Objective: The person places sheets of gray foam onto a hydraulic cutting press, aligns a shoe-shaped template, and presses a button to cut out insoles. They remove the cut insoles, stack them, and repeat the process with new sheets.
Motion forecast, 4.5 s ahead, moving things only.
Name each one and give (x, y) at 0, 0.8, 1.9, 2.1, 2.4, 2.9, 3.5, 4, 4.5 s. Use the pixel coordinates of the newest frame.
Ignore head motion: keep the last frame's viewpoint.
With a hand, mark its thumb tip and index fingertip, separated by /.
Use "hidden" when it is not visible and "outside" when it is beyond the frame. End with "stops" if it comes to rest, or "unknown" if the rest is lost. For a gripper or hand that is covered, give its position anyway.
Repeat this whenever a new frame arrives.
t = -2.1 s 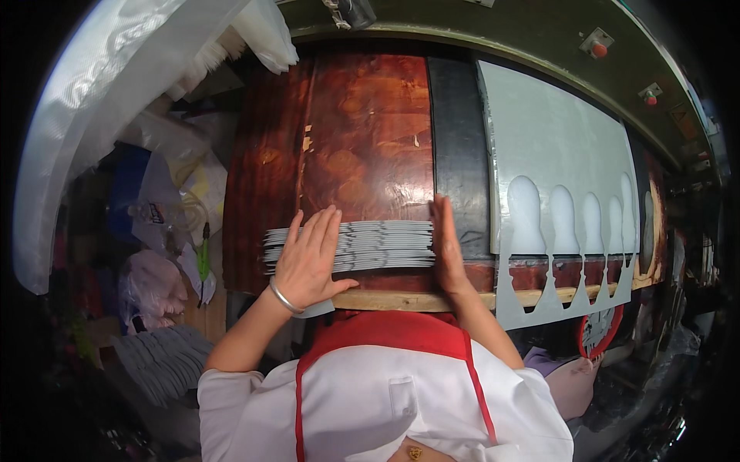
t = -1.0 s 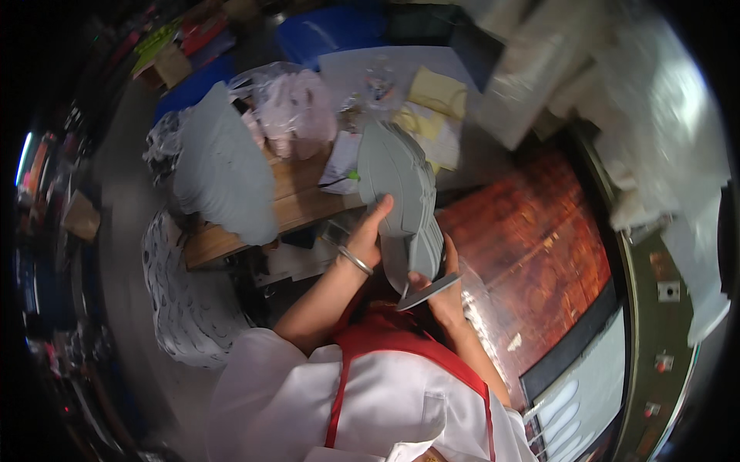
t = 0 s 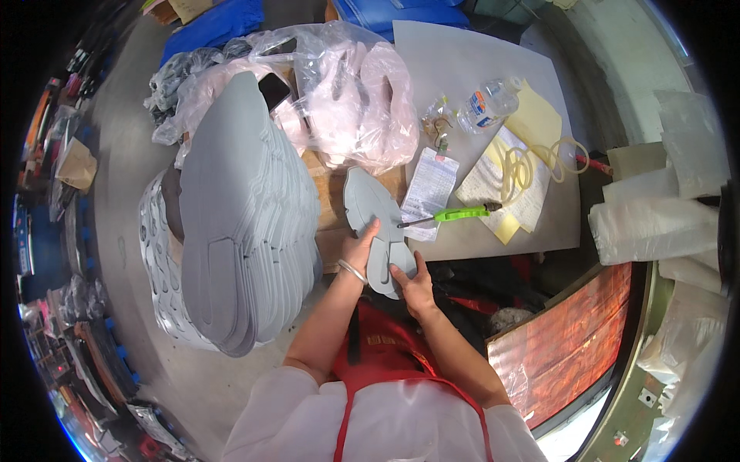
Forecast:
thick stack of gray cut foam pieces: (377, 229) (377, 211) (404, 287) stops
gray foam sheet with cutouts: (575, 437) (575, 437) (575, 437) (575, 437) (575, 437) (540, 444) (558, 389) (542, 398) (553, 445)
left hand: (375, 222)/(372, 221) (346, 209)/(360, 210) outside unknown
right hand: (390, 269)/(411, 254) (387, 255)/(400, 255) (415, 447)/(418, 440) outside/(421, 461) outside outside outside outside outside

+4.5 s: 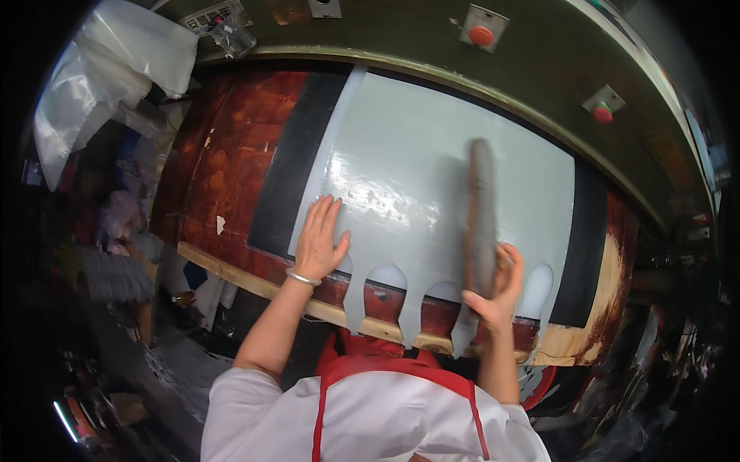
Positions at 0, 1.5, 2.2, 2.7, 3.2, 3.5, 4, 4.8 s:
shoe-shaped cutting die: (480, 217) hidden (393, 125) (364, 148) (414, 137) (419, 81) stops
gray foam sheet with cutouts: (434, 202) (446, 146) (438, 166) (436, 195) (440, 201) (447, 177) (442, 120) (404, 99)
red-brown sliding press table: (393, 214) (398, 162) (365, 164) (394, 198) (388, 199) (400, 176) (391, 131) (355, 96)
left hand: (344, 233)/(338, 201) (349, 142)/(344, 151) (352, 193)/(340, 196) (315, 251)/(306, 254) (319, 243)/(309, 244) (332, 189)/(323, 189) (365, 127)/(355, 134) (379, 123)/(366, 131)
right hand: (463, 293)/(501, 245) (579, 173)/(607, 176) (502, 175)/(513, 164) (355, 216)/(376, 163) (415, 224)/(445, 169) (562, 129)/(594, 143) (575, 136)/(602, 142) (389, 127)/(397, 100)

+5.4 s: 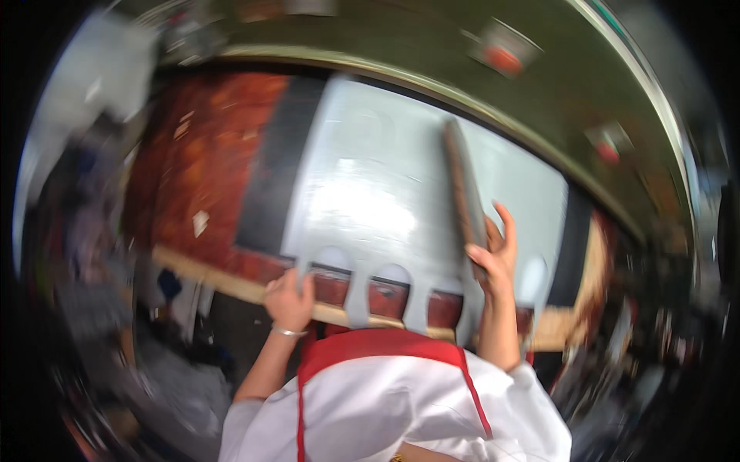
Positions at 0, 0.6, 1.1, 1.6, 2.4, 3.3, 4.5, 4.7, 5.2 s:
shoe-shaped cutting die: (466, 196) (496, 217) hidden hidden (428, 342) (496, 303) (477, 324) (470, 350) (510, 347)
gray foam sheet with cutouts: (416, 208) (433, 227) (415, 261) (426, 269) (394, 320) (413, 283) (395, 301) (396, 309) (391, 304)
red-brown sliding press table: (376, 214) (392, 228) (384, 261) (396, 250) (380, 292) (385, 271) (381, 281) (383, 289) (382, 289)
left hand: (308, 276)/(300, 277) (300, 260)/(291, 259) (296, 246)/(287, 245) (288, 241)/(285, 249) (255, 354)/(263, 358) (266, 293)/(273, 292) (256, 312)/(257, 313) (256, 338)/(259, 337) (256, 352)/(258, 348)
right hand: (459, 256)/(493, 210) (463, 247)/(515, 209) (572, 297)/(606, 317) (510, 300)/(503, 306) (407, 371)/(453, 346) (583, 290)/(613, 306) (452, 349)/(491, 333) (435, 372)/(478, 352) (474, 364)/(522, 356)

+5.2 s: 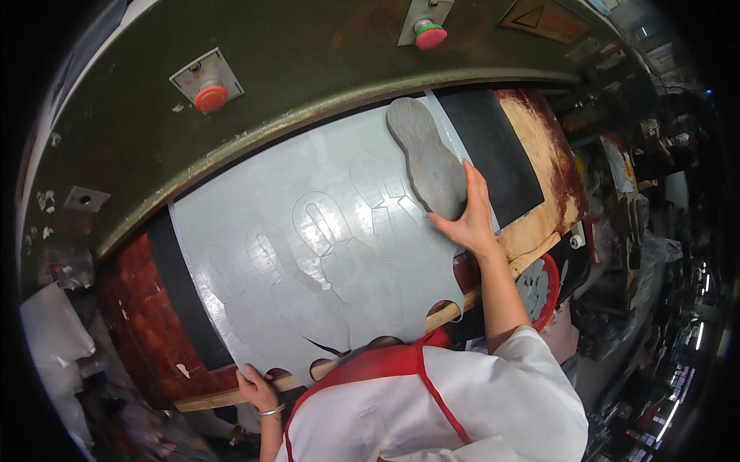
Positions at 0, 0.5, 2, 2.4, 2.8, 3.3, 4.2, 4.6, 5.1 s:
shoe-shaped cutting die: (428, 157) (407, 110) (425, 154) (505, 189) (526, 217) stops
gray foam sheet with cutouts: (324, 237) (317, 195) (320, 244) (351, 248) (380, 249) (380, 249) (353, 250) stops
thin stack of gray cut foam pieces: hidden hidden hidden hidden hidden (458, 232) (411, 277) (420, 272) (339, 179)
red-brown sliding press table: (330, 243) (325, 221) (319, 234) (322, 221) stops
left hand: (246, 366)/(251, 364) (203, 283)/(207, 289) (228, 340)/(223, 332) (235, 316)/(224, 306) (457, 264)/(471, 238) (460, 256)/(472, 234) (428, 325)/(450, 293) (436, 307)/(447, 279) (296, 167)/(285, 144)
right hand: (435, 216)/(467, 162) (421, 57)/(479, 36) (425, 202)/(451, 160) (497, 229)/(519, 194) (485, 270)/(499, 238) (490, 273)/(495, 236) (480, 271)/(474, 299) (469, 287)/(467, 300) (465, 269)/(470, 282)

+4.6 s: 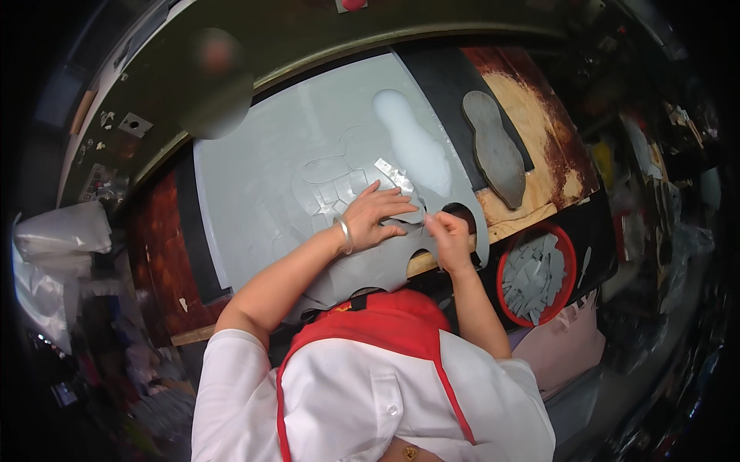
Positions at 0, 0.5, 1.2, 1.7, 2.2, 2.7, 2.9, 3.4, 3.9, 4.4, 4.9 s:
gray foam sheet with cutouts: (330, 179) (336, 187) (329, 176) (329, 176) (329, 176) (329, 176) (329, 176) (329, 176) (329, 176) (329, 176) (333, 162)
thin stack of gray cut foam pieces: (382, 196) (291, 99) (333, 220) (194, 91) (292, 250) (158, 161) (159, 166) (244, 261) (106, 232) (192, 262) (187, 263)
left hand: (400, 236)/(411, 207) (256, 86)/(257, 78) (348, 261)/(366, 235) (167, 86)/(167, 75) (296, 281)/(316, 271) (143, 161)/(136, 151) (164, 195)/(158, 179) (256, 283)/(258, 267) (113, 244)/(106, 236) (204, 280)/(203, 253) (240, 203)/(222, 187)
right hand: (432, 214)/(434, 231) (431, 199)/(440, 217) (378, 235)/(365, 194) (368, 243)/(367, 216) (334, 267)/(321, 221) (322, 275)/(316, 254) (295, 297)/(299, 294) (293, 287)/(294, 289) (429, 223)/(429, 218) (516, 188)/(534, 168) (511, 188)/(523, 151)

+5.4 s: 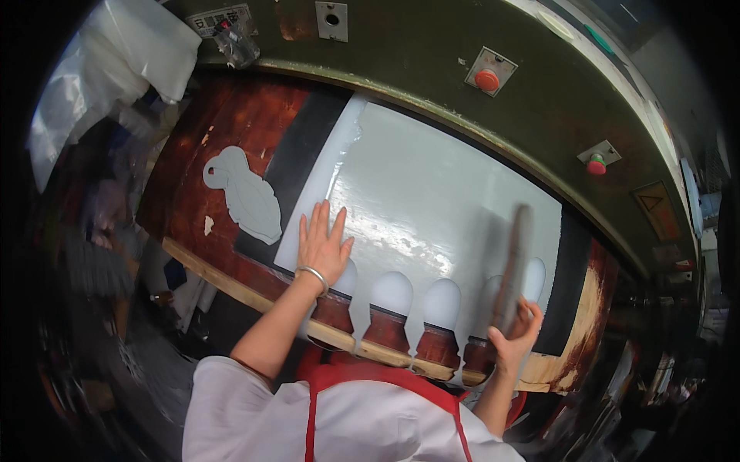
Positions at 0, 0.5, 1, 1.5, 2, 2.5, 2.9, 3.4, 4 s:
shoe-shaped cutting die: (512, 271) (388, 180) (392, 172) (392, 172) (392, 172) (393, 160) (441, 172) (448, 161) hidden
gray foam sheet with cutouts: (434, 225) (443, 231) (440, 228) (418, 196) (422, 215) (438, 207) (436, 204) (438, 203) (439, 177)
red-brown sliding press table: (387, 231) (387, 231) (385, 253) (372, 223) (360, 200) (382, 214) (390, 206) (396, 225) (404, 217)
left hand: (347, 240)/(339, 207) (346, 241)/(339, 209) (313, 210)/(312, 198) (337, 185)/(328, 192) (327, 214)/(320, 220) (323, 243)/(312, 246) (324, 237)/(313, 241) (341, 187)/(331, 193) (353, 139)/(343, 148)
right hand: (490, 327)/(525, 301) (362, 227)/(397, 194) (588, 190)/(613, 208) (537, 221)/(566, 225) (481, 268)/(483, 268) (375, 207)/(408, 168) (420, 221)/(454, 187) (573, 150)/(602, 168) (505, 201)/(515, 201)

